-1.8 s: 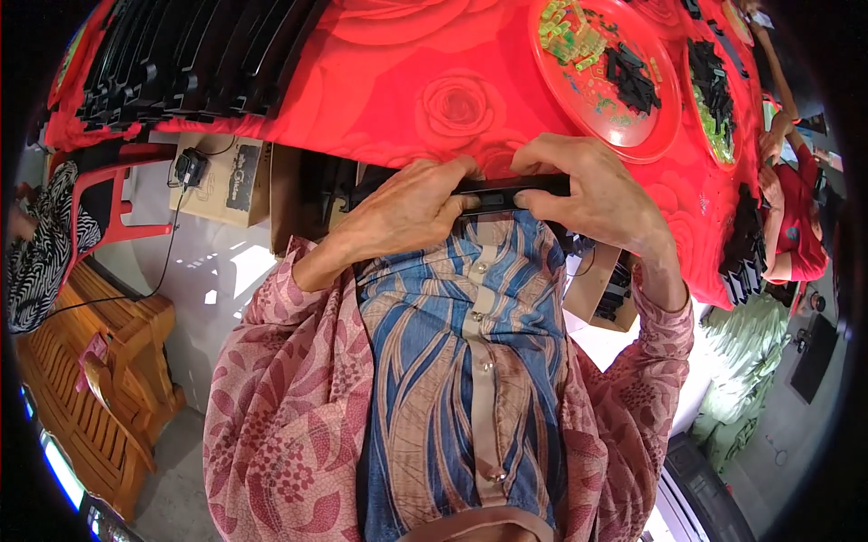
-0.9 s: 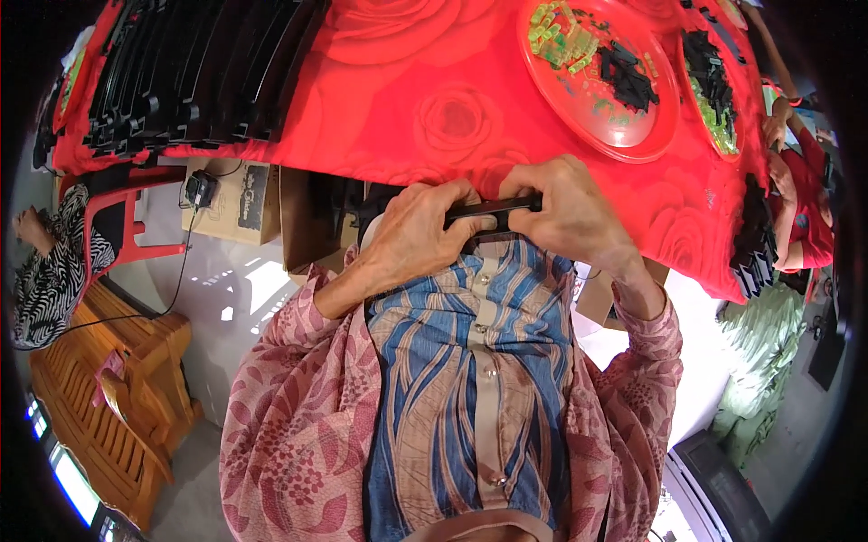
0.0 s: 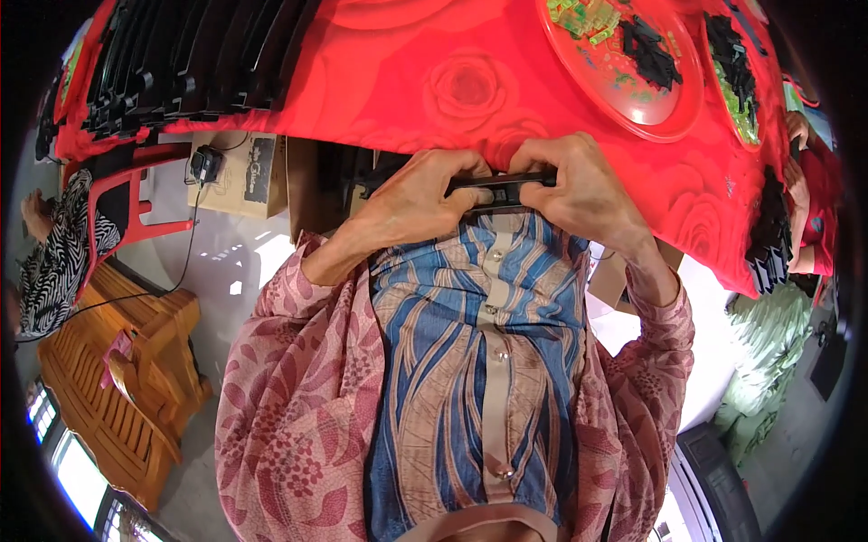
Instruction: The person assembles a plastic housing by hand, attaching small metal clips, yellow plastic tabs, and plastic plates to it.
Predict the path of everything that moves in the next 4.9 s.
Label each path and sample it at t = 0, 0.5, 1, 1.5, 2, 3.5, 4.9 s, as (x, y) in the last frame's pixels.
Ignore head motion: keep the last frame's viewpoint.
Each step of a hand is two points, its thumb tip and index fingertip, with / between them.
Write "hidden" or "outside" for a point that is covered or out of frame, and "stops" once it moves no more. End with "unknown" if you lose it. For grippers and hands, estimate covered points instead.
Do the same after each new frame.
black plastic housing: (469, 184) (472, 188) (469, 188) (475, 199) (477, 205) (476, 204) (480, 212)
left hand: (481, 196)/(479, 188) (478, 200)/(478, 189) (475, 201)/(479, 194) (473, 211)/(475, 202) (480, 218)/(479, 203) (483, 219)/(480, 198) (465, 224)/(478, 201)
right hand: (528, 193)/(527, 182) (523, 200)/(523, 188) (515, 198)/(514, 186) (516, 212)/(517, 196) (522, 216)/(519, 199) (517, 223)/(516, 201) (513, 230)/(520, 208)

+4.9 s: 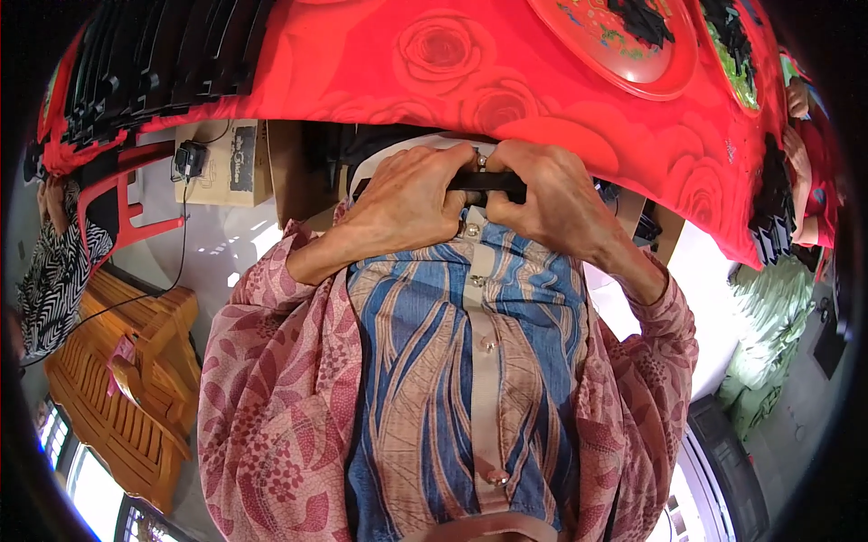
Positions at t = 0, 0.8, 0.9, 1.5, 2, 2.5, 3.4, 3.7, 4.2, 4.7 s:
left hand: (449, 196)/(462, 171) (459, 186)/(461, 172) (460, 188)/(460, 174) (452, 188)/(454, 174) (460, 185)/(462, 165) (458, 187)/(463, 164) (450, 188)/(463, 164) (463, 183)/(463, 156) (454, 185)/(460, 166) (451, 189)/(463, 165)

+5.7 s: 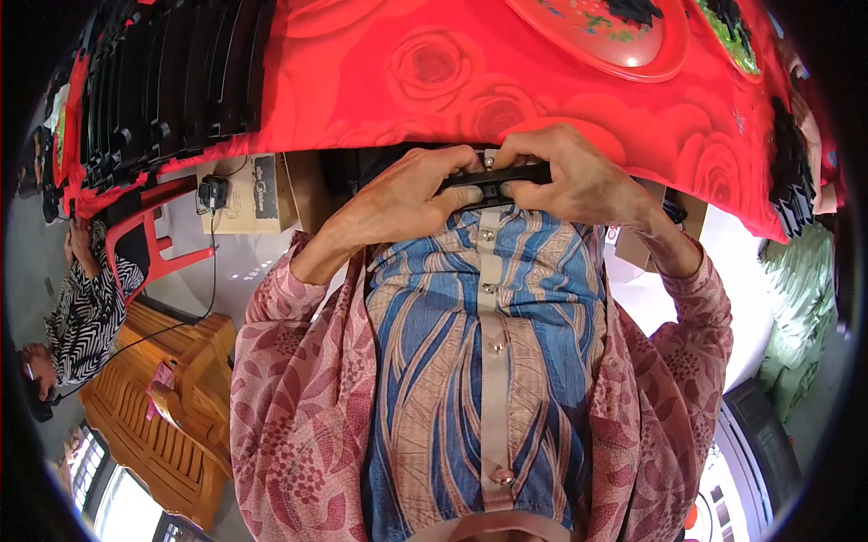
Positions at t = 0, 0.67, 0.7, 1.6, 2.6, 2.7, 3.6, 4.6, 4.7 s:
black plastic housing: (472, 179) (475, 188) (475, 189) (476, 183) (481, 169) (481, 172) (476, 164) (472, 143) (461, 148)
left hand: (474, 196)/(472, 181) (468, 203)/(473, 178) (468, 204)/(473, 178) (460, 197)/(469, 177) (444, 186)/(471, 160) (446, 191)/(473, 162) (454, 181)/(458, 173) (456, 161)/(455, 152) (452, 161)/(448, 150)
right hand: (517, 191)/(508, 174) (523, 198)/(510, 178) (524, 197)/(510, 176) (505, 198)/(500, 172) (540, 169)/(548, 162) (539, 168)/(547, 158) (532, 165)/(538, 146) (524, 143)/(525, 96) (509, 151)/(520, 108)

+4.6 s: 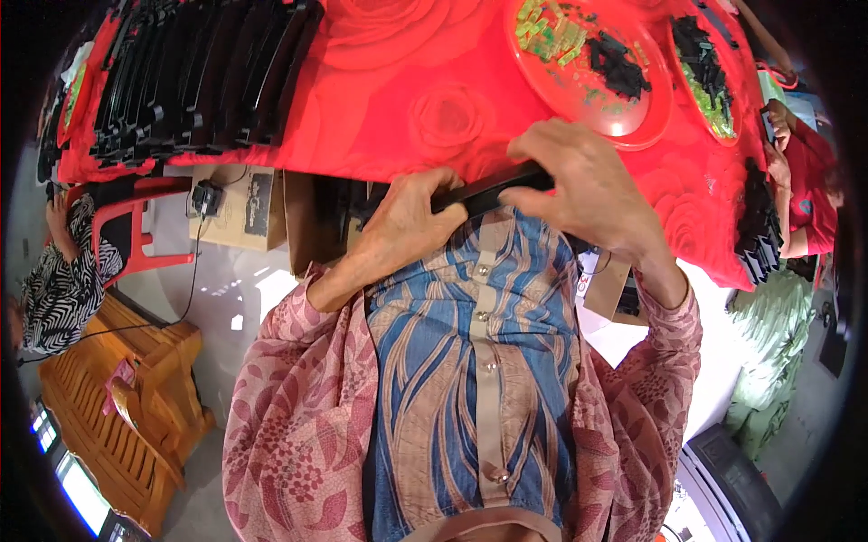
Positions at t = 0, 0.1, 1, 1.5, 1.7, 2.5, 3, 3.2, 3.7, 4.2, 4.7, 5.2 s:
black plastic housing: (472, 194) (461, 197) (464, 194) (454, 188) (450, 191) (434, 193) (443, 185) (444, 186) (442, 191) (471, 194) (466, 197) (460, 197)
left hand: (455, 208)/(454, 200) (452, 207)/(448, 197) (456, 208)/(457, 184) (447, 200)/(452, 184) (445, 203)/(455, 183) (428, 216)/(453, 191) (453, 198)/(451, 185) (448, 202)/(449, 183) (455, 201)/(460, 182) (471, 204)/(471, 196) (467, 207)/(459, 202) (458, 208)/(457, 195)
right hand: (518, 198)/(524, 158) (504, 204)/(518, 167) (495, 205)/(516, 177) (501, 186)/(525, 163) (499, 187)/(521, 163) (481, 184)/(499, 151) (485, 180)/(507, 157) (484, 184)/(511, 165) (483, 192)/(507, 173) (527, 185)/(516, 170) (511, 198)/(524, 187) (501, 198)/(522, 189)

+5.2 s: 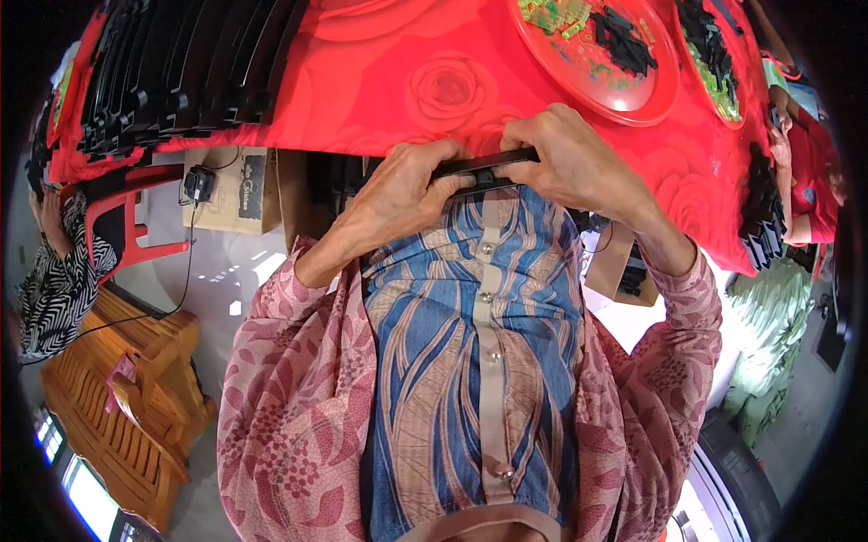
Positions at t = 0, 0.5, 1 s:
black plastic housing: (461, 168) (459, 177) (456, 186)
left hand: (460, 180)/(458, 166) (461, 192)/(456, 179) (456, 197)/(452, 186)
right hand: (505, 169)/(527, 160) (500, 182)/(517, 171) (493, 197)/(513, 184)

